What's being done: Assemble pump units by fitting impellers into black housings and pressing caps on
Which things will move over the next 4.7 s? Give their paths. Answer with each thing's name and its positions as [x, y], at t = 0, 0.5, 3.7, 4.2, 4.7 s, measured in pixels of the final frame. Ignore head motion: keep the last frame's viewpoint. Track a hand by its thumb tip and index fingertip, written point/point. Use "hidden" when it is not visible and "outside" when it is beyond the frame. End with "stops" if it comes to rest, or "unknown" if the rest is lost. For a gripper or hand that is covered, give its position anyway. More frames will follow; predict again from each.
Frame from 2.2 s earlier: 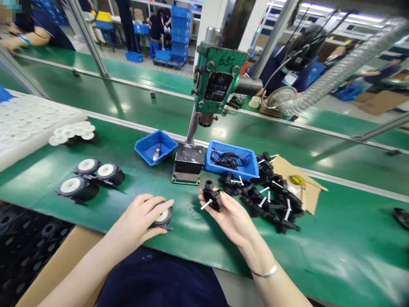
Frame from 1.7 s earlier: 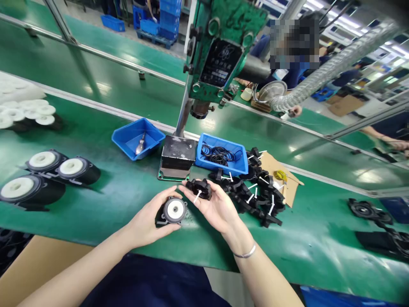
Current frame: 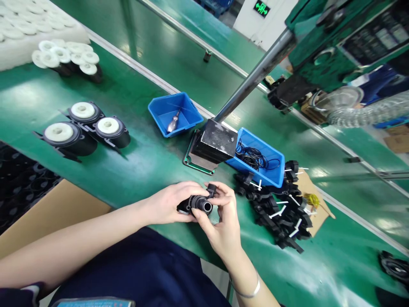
black pump housing with white impeller: [187, 206] [187, 206] [232, 134] [234, 133] [238, 132]
black pump cap with white shaft: [202, 202] [202, 204] [245, 119] [246, 119] [251, 118]
left hand: [197, 217]/[208, 194] [196, 217]/[207, 198] [246, 144]/[242, 112] [243, 146]/[242, 113] [248, 145]/[245, 114]

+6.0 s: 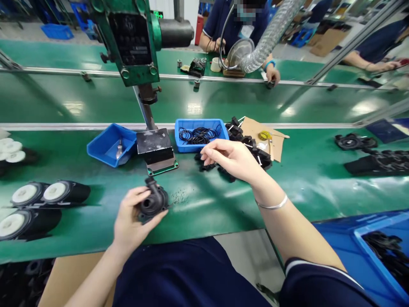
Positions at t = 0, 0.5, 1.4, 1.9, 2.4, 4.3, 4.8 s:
black pump housing with white impeller: [148, 209] [153, 208] [164, 207] [155, 210] [150, 213] [351, 171] [385, 162]
black pump cap with white shaft: [153, 198] [158, 198] [168, 199] [152, 203] [144, 207] [377, 164] [405, 153]
right hand: [205, 151]/[203, 157] [207, 161]/[205, 166] [169, 211]/[160, 186] [169, 210]/[161, 184] [168, 209]/[162, 185] [332, 164]/[349, 164] [371, 161]/[386, 162]

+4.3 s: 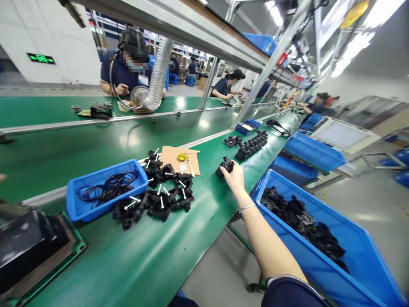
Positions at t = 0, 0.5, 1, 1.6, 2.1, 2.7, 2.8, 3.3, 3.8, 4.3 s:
black pump housing with white impeller: [224, 171] [238, 154] [229, 159] [229, 159] [229, 159] hidden hidden hidden hidden hidden
black pump cap with white shaft: [228, 164] [240, 148] [231, 151] [231, 151] hidden hidden hidden hidden hidden hidden
black pump cap with white shaft: [128, 211] [128, 211] [128, 211] [124, 212] [128, 198] [130, 198] [129, 199] [107, 218] [104, 238] [111, 237]
right hand: [222, 164]/[229, 160] [238, 152]/[244, 150] unknown

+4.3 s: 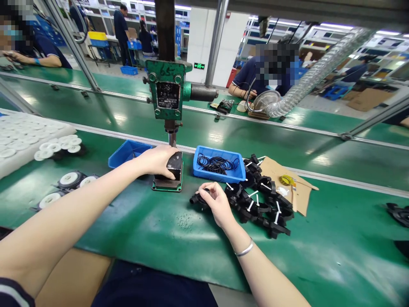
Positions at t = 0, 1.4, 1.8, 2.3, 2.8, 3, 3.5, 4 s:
black pump housing with white impeller: [89, 182] [136, 212] [155, 209] [153, 209] [150, 211] stops
black pump cap with white shaft: [201, 200] [198, 195] [189, 192] [171, 200] [171, 208] [173, 209] stops
left hand: [174, 178]/[179, 152] [144, 219]/[149, 193] [165, 223]/[163, 188] [166, 225]/[162, 186] [166, 223]/[166, 190] [166, 224]/[166, 190] [165, 224]/[165, 200] [165, 222]/[166, 201]
right hand: [200, 190]/[205, 192] [200, 186]/[190, 190] [185, 185]/[185, 186] [160, 195]/[162, 191] [159, 212]/[163, 200] [160, 213]/[166, 204] stops

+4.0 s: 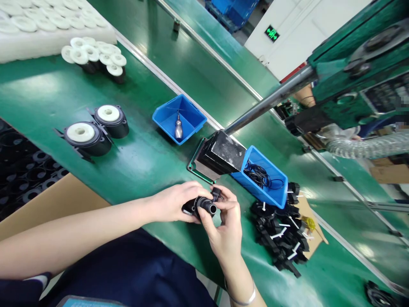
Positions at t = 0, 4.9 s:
black pump housing with white impeller: [192, 207] [202, 208]
left hand: [200, 219]/[212, 200] [205, 223]/[227, 205]
right hand: [201, 210]/[213, 207] [313, 234]/[296, 220]

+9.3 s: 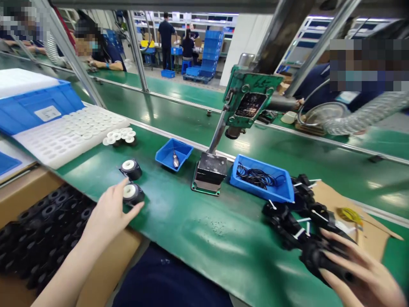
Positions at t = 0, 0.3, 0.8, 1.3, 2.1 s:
black pump housing with white impeller: [133, 195] [190, 212] [209, 213] [206, 211] [201, 212]
black pump cap with white shaft: [323, 258] [250, 214] [226, 196] [217, 200] [213, 207]
left hand: [142, 201]/[130, 178] [189, 222]/[195, 196] [212, 225]/[209, 189] [211, 225]/[209, 189] [212, 224]/[215, 193]
right hand: [310, 256]/[308, 247] [258, 207]/[248, 207] [228, 189]/[225, 191] [215, 201]/[216, 196] [209, 213]/[217, 204]

